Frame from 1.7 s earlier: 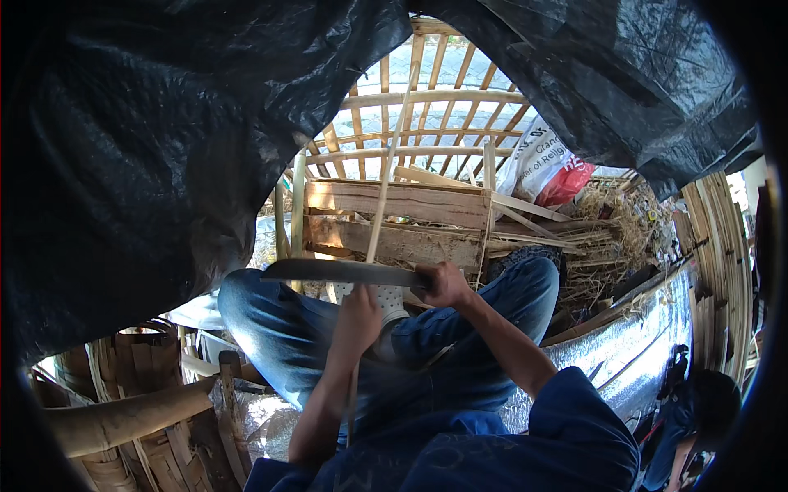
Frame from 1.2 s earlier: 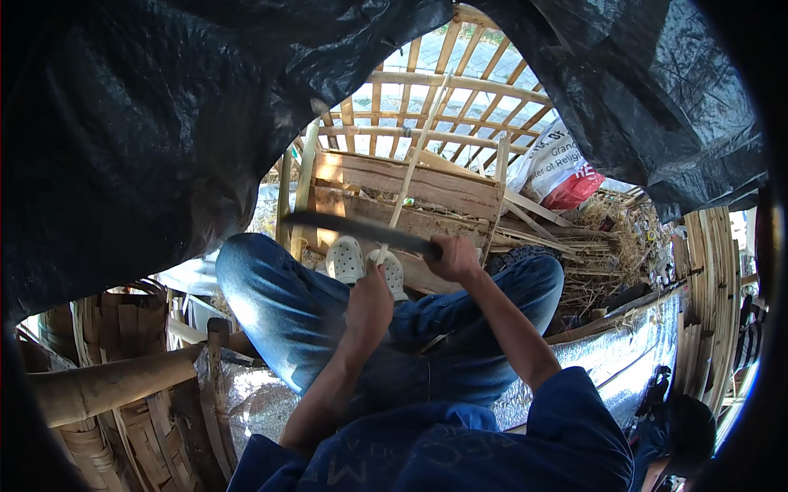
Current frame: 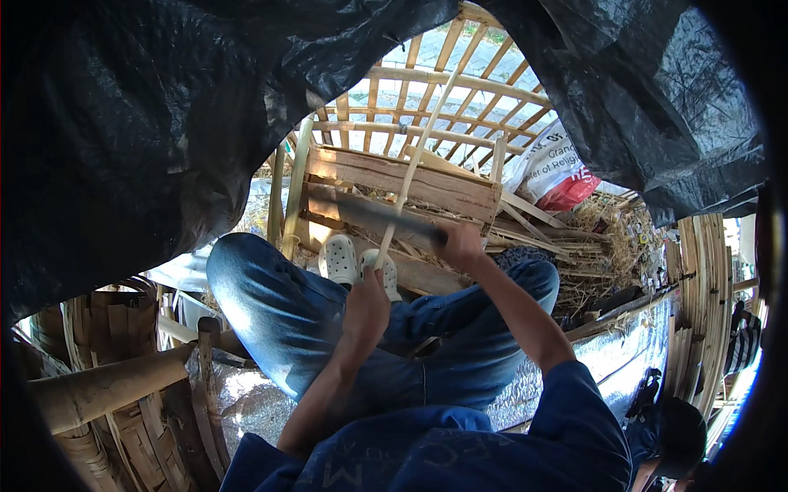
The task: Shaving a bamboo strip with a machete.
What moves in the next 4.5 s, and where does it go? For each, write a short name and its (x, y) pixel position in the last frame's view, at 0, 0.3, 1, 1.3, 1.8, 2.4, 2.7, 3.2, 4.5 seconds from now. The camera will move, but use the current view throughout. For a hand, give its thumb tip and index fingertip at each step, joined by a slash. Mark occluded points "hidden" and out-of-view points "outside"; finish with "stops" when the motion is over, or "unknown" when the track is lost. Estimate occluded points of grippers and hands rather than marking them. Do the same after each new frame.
dark-bladed machete: (379, 214) (359, 261) (381, 216) (378, 202) (383, 192) (383, 192) (412, 125) (369, 210) (389, 192)
long pale bamboo strip: (396, 215) (394, 210) (400, 209) (395, 212) (397, 212) (394, 208) (396, 203) (385, 221) (388, 230)
left hand: (382, 271)/(374, 273) (379, 271)/(374, 272) (382, 275)/(376, 277) (379, 274)/(374, 279) (381, 277)/(377, 281) (378, 277)/(373, 282) (378, 281)/(375, 283) (374, 271)/(377, 285) (394, 245)/(389, 234)
right hand: (432, 244)/(438, 240) (429, 255)/(434, 249) (443, 233)/(446, 229) (434, 240)/(439, 235) (433, 223)/(438, 224) (431, 226)/(434, 224) (445, 181)/(448, 182) (416, 265)/(421, 260) (434, 252)/(442, 247)

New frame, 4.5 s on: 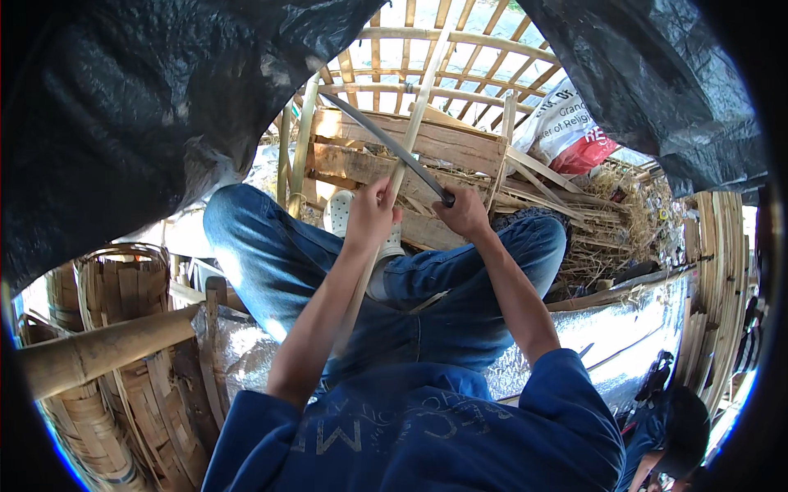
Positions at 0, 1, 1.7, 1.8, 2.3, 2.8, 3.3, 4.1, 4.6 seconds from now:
dark-bladed machete: (392, 144) (364, 187) (430, 104) (400, 143) (364, 180) (356, 196) (353, 181) (371, 183) (530, 120)
long pale bamboo strip: (394, 184) (403, 184) (407, 180) (404, 182) (351, 225) (405, 222) (372, 192) (379, 175) (414, 143)
left hand: (393, 194)/(390, 184) (373, 244)/(377, 256) (358, 309)/(363, 322) (358, 319)/(358, 322) (265, 314)/(267, 309) (383, 274)/(377, 270) (368, 224)/(366, 231) (358, 215)/(365, 228) (292, 258)/(291, 257)
right hand: (438, 204)/(447, 200) (419, 226)/(424, 220) (459, 151)/(466, 153) (445, 186)/(447, 181) (424, 222)/(431, 217) (420, 232)/(427, 222) (419, 228)/(427, 220) (433, 227)/(440, 219) (519, 218)/(526, 222)

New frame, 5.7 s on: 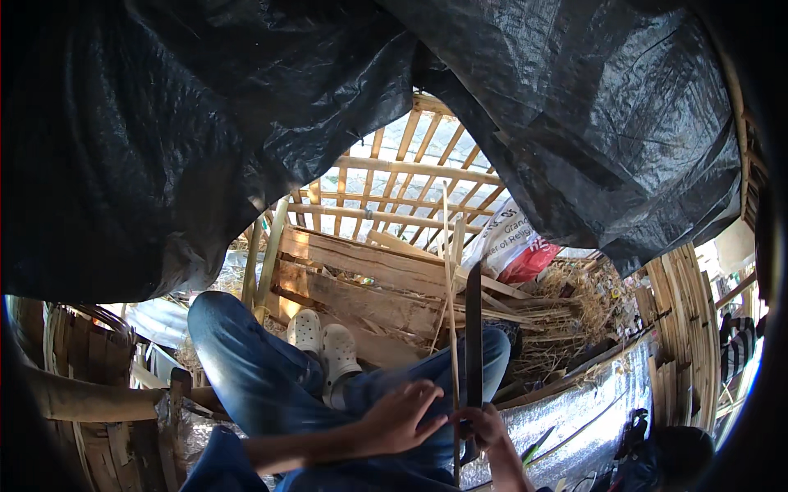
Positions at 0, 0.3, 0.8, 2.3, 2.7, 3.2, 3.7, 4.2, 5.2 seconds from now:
dark-bladed machete: (474, 344) (460, 337) (461, 322) (315, 345) (304, 345) (330, 342) (343, 332) (302, 373) (299, 333)
long pale bamboo strip: (453, 338) (439, 338) (440, 330) (341, 304) (356, 302) (338, 313) (333, 304) (345, 323) (339, 322)
left hand: (444, 420)/(438, 393) (460, 458)/(452, 445) (449, 452)/(447, 438) (321, 367)/(329, 378) (329, 381)/(329, 385) (324, 370)/(327, 372) (321, 379)/(326, 387) (331, 391)/(330, 394) (314, 400)/(314, 403)
right hand: (460, 410)/(455, 416) (451, 402)/(449, 408) (446, 393)/(443, 398) (378, 393)/(384, 385) (377, 385)/(386, 379) (399, 376)/(407, 371) (388, 357)/(390, 349) (382, 400)/(389, 396) (366, 378)/(372, 373)

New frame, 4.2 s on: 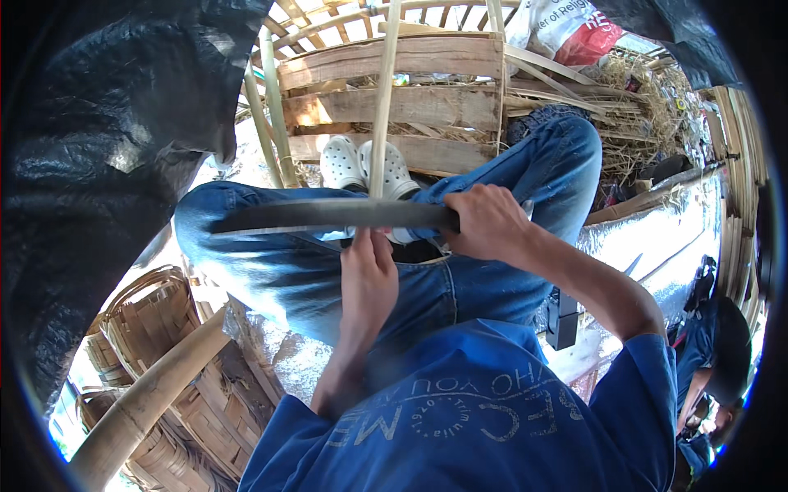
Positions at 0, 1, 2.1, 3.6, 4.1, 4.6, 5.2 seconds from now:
dark-bladed machete: (341, 214) (325, 164) (358, 152) outside (319, 217) (331, 212) (398, 41)
long pale bamboo strip: (380, 129) (367, 130) (367, 116) (369, 107) (371, 93) (360, 104) (375, 105)
left hand: (380, 229)/(381, 233) (362, 249)/(364, 251) (370, 250)/(369, 256) (344, 257)/(366, 275) (349, 240)/(371, 256) (351, 243)/(370, 256) (363, 262)/(379, 272)
right hand: (451, 225)/(459, 216) (425, 197)/(432, 187) (434, 160)/(443, 156) (439, 58)/(448, 59) (418, 218)/(417, 206) (418, 189)/(419, 175) (441, 79)/(450, 79)

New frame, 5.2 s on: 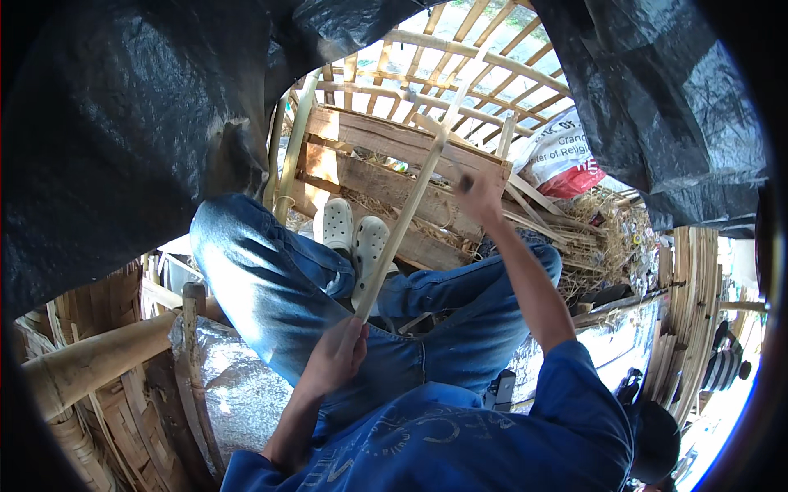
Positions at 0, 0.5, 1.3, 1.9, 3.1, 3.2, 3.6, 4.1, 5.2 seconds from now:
dark-bladed machete: (437, 141) (323, 311) (419, 161) (332, 291) (382, 237) (426, 127) (348, 236) (423, 142) (318, 253)
long pale bamboo strip: (416, 197) (415, 184) (417, 192) (410, 190) (408, 202) (408, 211) (419, 192) (404, 214) (401, 189)
left hand: (362, 324)/(368, 336) (360, 321)/(362, 323) (368, 329)/(370, 337) (359, 322)/(361, 331) (358, 335)/(361, 344) (359, 340)/(361, 353) (362, 332)/(365, 342) (318, 382)/(331, 401) (369, 274)/(369, 273)
right hand: (458, 188)/(463, 190) (413, 312)/(411, 288) (453, 209)/(456, 204) (418, 286)/(420, 267) (428, 258)/(436, 251) (455, 197)/(463, 203) (428, 269)/(434, 263) (426, 231)/(430, 235) (407, 277)/(410, 265)

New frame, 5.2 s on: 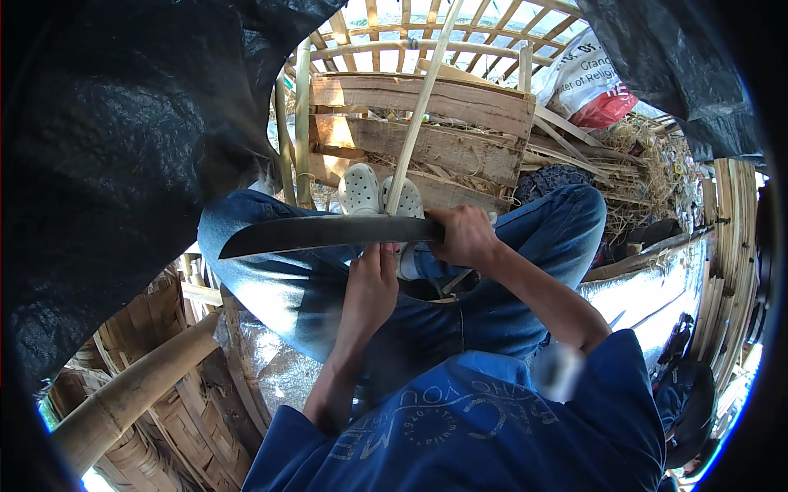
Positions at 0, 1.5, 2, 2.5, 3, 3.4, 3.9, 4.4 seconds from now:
dark-bladed machete: (339, 230) (366, 130) (398, 126) (360, 209) (372, 131) (398, 63) (505, 47) (514, 125)
long pale bamboo strip: (409, 148) (414, 137) (425, 135) (421, 136) (412, 131) (420, 122) (445, 132) (491, 161)
left hand: (391, 246)/(392, 244) (399, 261)/(393, 261) (400, 267)/(397, 276) (393, 264)/(396, 269) (393, 260)/(391, 268) (395, 260)/(396, 271) (399, 282)/(414, 298) (483, 322)/(487, 317)
right hand: (437, 239)/(439, 225) (448, 150)/(453, 148) (455, 173)/(457, 171) (444, 226)/(447, 219) (451, 151)/(455, 148) (463, 102)/(470, 102) (517, 121)/(520, 133) (481, 212)/(483, 225)

